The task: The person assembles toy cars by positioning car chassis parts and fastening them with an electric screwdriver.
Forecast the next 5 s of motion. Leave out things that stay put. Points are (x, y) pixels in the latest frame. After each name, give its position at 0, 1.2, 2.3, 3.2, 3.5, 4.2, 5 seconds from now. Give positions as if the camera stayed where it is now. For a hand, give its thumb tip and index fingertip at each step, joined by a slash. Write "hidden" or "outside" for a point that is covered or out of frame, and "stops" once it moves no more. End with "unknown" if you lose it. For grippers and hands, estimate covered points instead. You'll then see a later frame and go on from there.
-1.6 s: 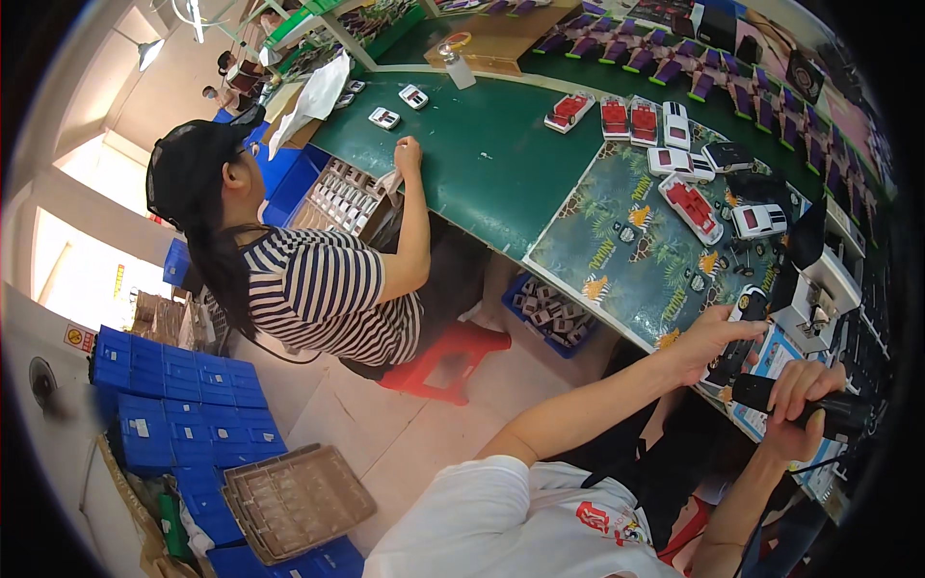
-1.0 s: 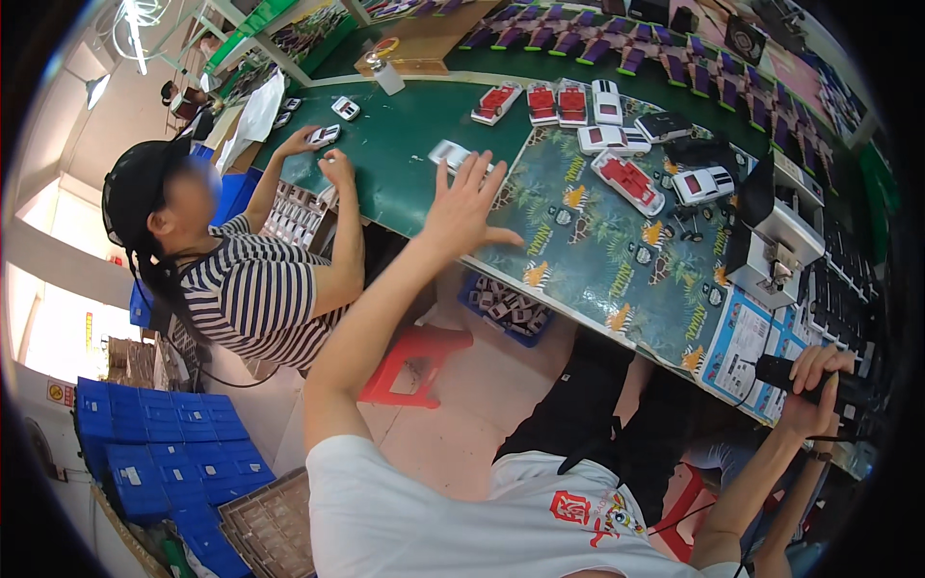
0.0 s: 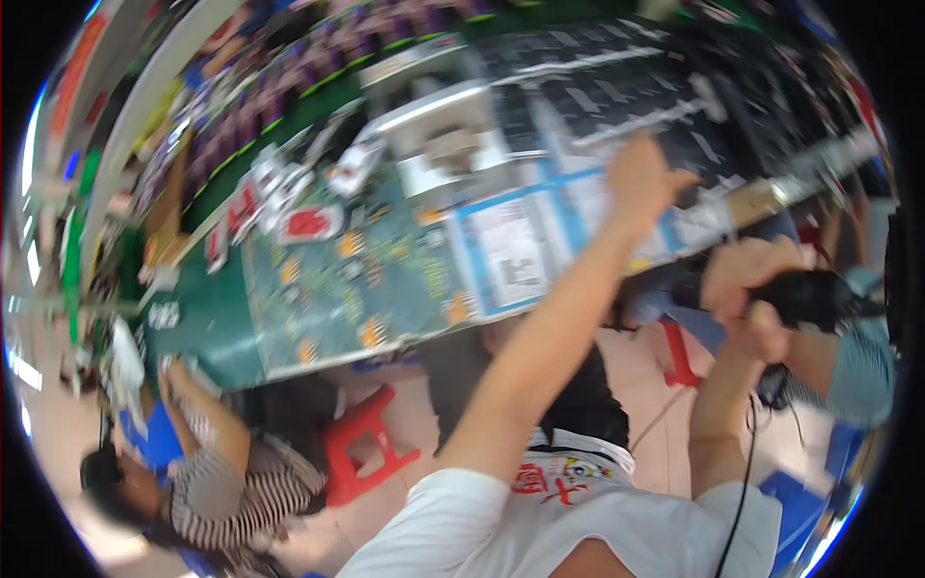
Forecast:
black electric screwdriver: (781, 296) (433, 96) (439, 244) (465, 104) (434, 96) (452, 286) (460, 291)
white toy car with black chassis: (676, 166) (393, 310) (404, 327) (396, 310) (396, 306) (394, 309) (388, 306)
left hand: (684, 179)/(643, 144) (436, 271)/(439, 259) (458, 289)/(448, 257) (436, 301)/(413, 258) (431, 301)/(413, 257) (433, 295)/(417, 254) (420, 287)/(419, 254)
right hand: (753, 322)/(759, 275) (371, 114)/(399, 121) (362, 290)/(386, 267) (394, 114)/(418, 115) (367, 131)/(403, 135) (384, 325)/(405, 313) (383, 334)/(408, 314)

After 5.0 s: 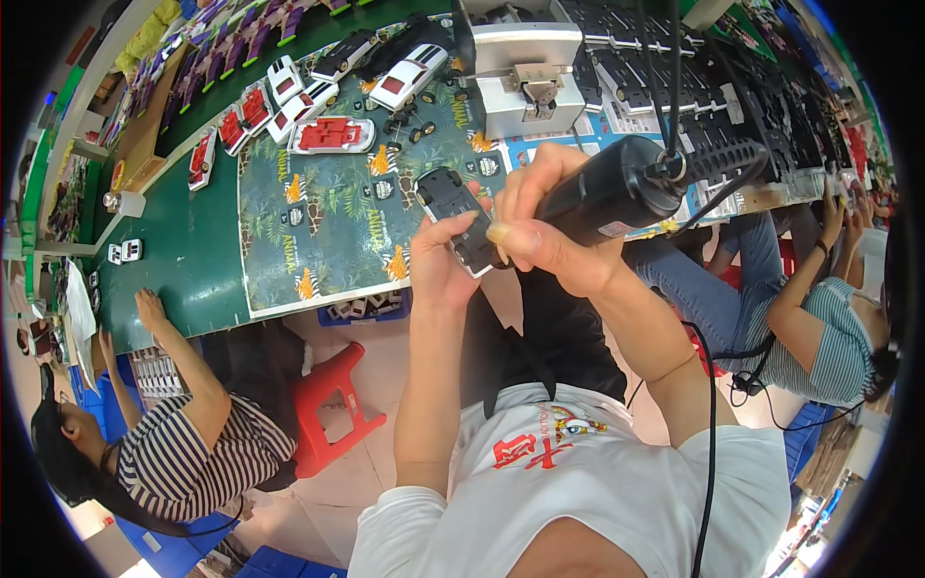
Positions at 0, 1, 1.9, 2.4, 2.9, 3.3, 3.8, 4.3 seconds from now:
black electric screwdriver: (600, 195) (697, 220) (773, 285) (701, 67) (590, 11) (629, 116) (597, 144) (594, 146)
white toy car with black chassis: (460, 221) (179, 265) stops
white toy car with black chassis: hidden hidden (717, 159) (504, 229) (504, 222) (511, 226) (503, 231) (490, 241)
left hand: (464, 216)/(459, 183) (428, 292)/(396, 237) (695, 167)/(667, 140) (494, 198)/(495, 193) (500, 195)/(503, 188) (517, 202)/(513, 189) (517, 210)/(512, 194) (529, 198)/(525, 190)
right hand: (494, 238)/(520, 219) (706, 229)/(687, 206) (726, 315)/(729, 287) (638, 27)/(643, 40) (524, 12)/(544, 34) (550, 103)/(562, 108) (515, 167)/(534, 153) (570, 134)/(582, 135)

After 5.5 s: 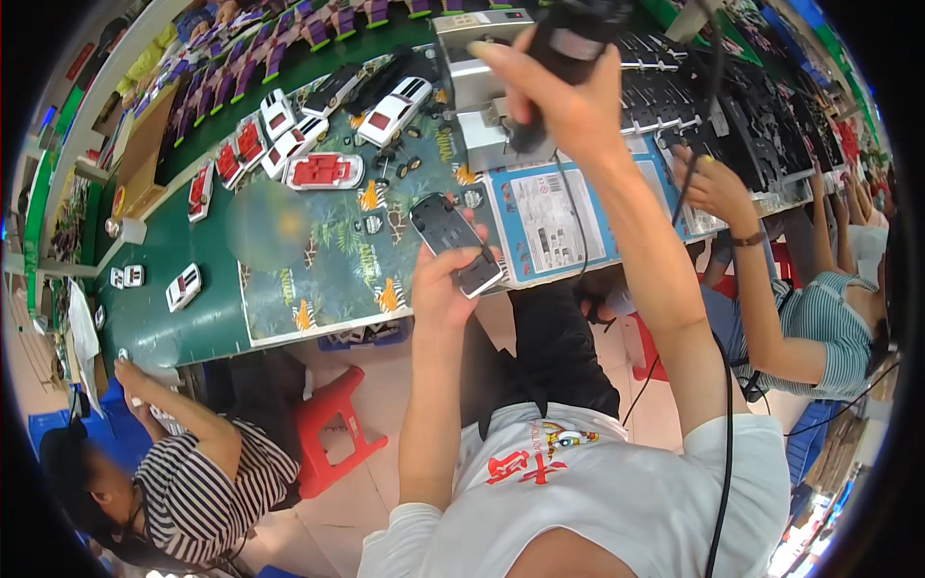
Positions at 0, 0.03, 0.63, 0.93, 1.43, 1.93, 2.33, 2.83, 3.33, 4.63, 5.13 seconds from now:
black electric screwdriver: (561, 55) (574, 68) (584, 198) (550, 220) (539, 225) (609, 206) (597, 198) (570, 177) (568, 152) (576, 192) (599, 202)
white toy car with black chassis: (457, 244) (456, 245) (462, 238) (489, 232) (474, 222) (335, 233) (140, 267) stops
left hand: (471, 258)/(449, 203) (469, 257)/(447, 203) (469, 238)/(455, 204) (479, 228)/(476, 213) (471, 201)/(475, 202) (352, 283)/(324, 225) (283, 303)/(235, 298) (420, 384)/(413, 385) (435, 429)/(443, 439) (458, 396)/(456, 403) (422, 358)/(405, 356)
right hand: (490, 63)/(515, 85) (502, 70)/(524, 96) (489, 240)/(510, 233) (511, 249)/(527, 231) (543, 215)/(540, 205) (624, 192)/(610, 183) (583, 183)/(583, 178) (552, 155)/(552, 164) (536, 139)/(532, 138) (548, 169)/(553, 168) (596, 175)/(597, 174)

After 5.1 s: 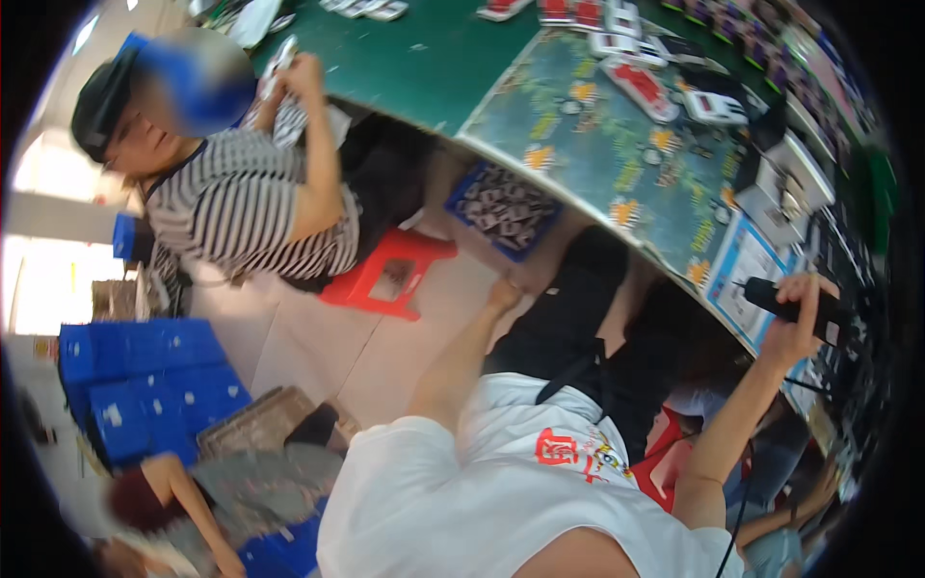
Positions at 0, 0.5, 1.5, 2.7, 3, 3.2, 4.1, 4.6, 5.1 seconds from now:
black electric screwdriver: (798, 308) (823, 434) (826, 420) (855, 194) (869, 268) (852, 286) (794, 236) (810, 258) (875, 253)
white toy car with black chassis: hidden hidden (846, 384) (841, 256) (826, 267) (811, 266) (839, 350) (831, 348) (842, 261)
left hand: (535, 291)/(523, 276) (725, 326)/(734, 311) (809, 331)/(804, 300) (725, 254)/(725, 244) (730, 262)/(732, 251) (730, 269)/(733, 256) (713, 262)/(717, 243) (708, 249)/(710, 232) (705, 274)/(718, 228)
right hand: (810, 290)/(810, 291) (804, 417)/(808, 409) (816, 421)/(813, 413) (824, 157)/(830, 170) (857, 216)/(847, 232) (829, 235)/(829, 240) (769, 224)/(779, 220) (794, 233)/(797, 234) (860, 206)/(859, 214)

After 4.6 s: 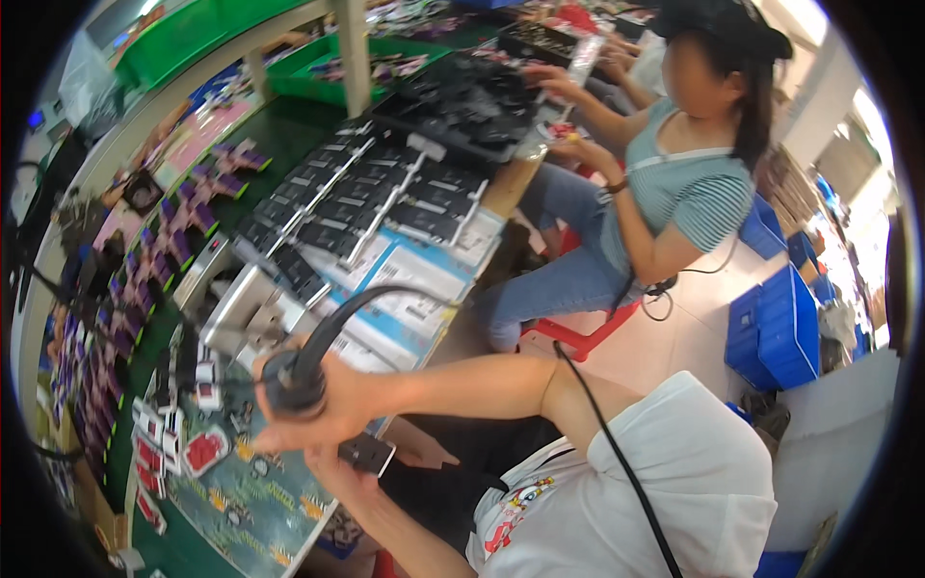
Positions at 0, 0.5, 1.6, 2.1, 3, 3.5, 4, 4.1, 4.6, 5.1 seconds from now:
black electric screwdriver: (293, 384) (271, 247) (341, 387) (342, 399) (378, 327) (369, 337) (544, 301) (564, 278) (513, 285) (380, 266)
white toy car with black chassis: (358, 449) (259, 453) (271, 483) (260, 491) (215, 549) hidden hidden hidden hidden hidden
white toy car with black chassis: hidden hidden hidden hidden hidden hidden (404, 244) (404, 244) (412, 258) (313, 419)
left hand: (328, 419)/(316, 404) (351, 428)/(310, 397) (343, 429)/(311, 400) (333, 429)/(307, 394) (299, 455)/(246, 425) (305, 532)/(246, 525) (396, 286)/(368, 285) (421, 253)/(397, 268) (429, 259)/(388, 250) (297, 395)/(297, 387)
right hand: (268, 443)/(273, 411) (224, 285)/(237, 276) (309, 443)/(324, 422) (318, 471)/(325, 440) (344, 353)/(348, 340) (343, 347)/(348, 336) (514, 373)/(505, 345) (537, 355)/(523, 328) (510, 300)/(493, 283) (370, 225)/(378, 230)

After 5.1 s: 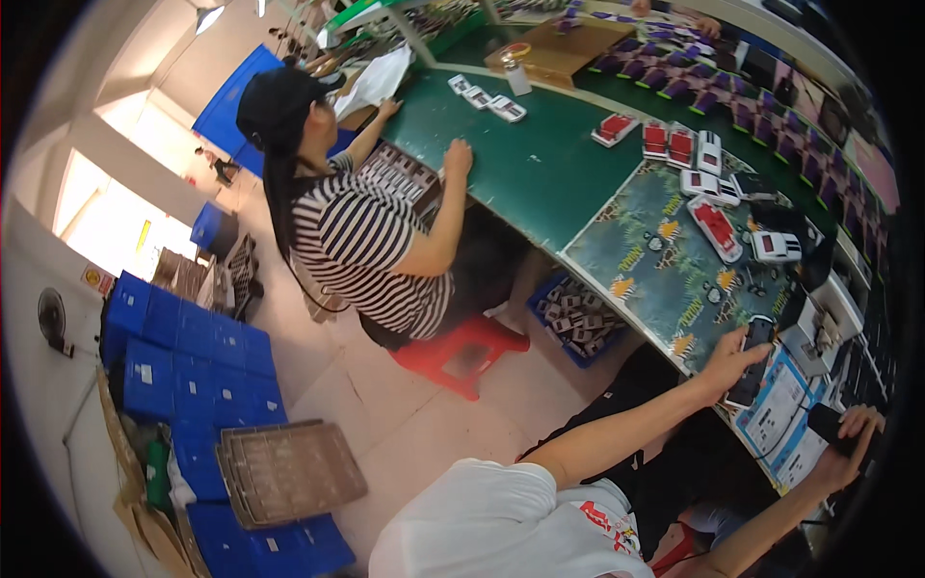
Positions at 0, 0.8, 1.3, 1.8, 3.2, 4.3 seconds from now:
black electric screwdriver: (841, 432) (879, 374) (874, 310) (848, 384) hidden (828, 383)
white toy car with black chassis: (750, 361) (749, 372) (746, 372) (747, 378) (742, 360) (742, 343)
left hand: (765, 345)/(765, 340) (756, 363)/(757, 358) (752, 362)/(755, 357) (756, 369)/(761, 361) (737, 368)/(751, 334) (752, 358)/(759, 325)
right hand: (865, 424)/(860, 429) (878, 333)/(881, 340) (855, 277)/(854, 298) (837, 347)/(835, 355) (879, 340)/(878, 347) (872, 356)/(860, 376)

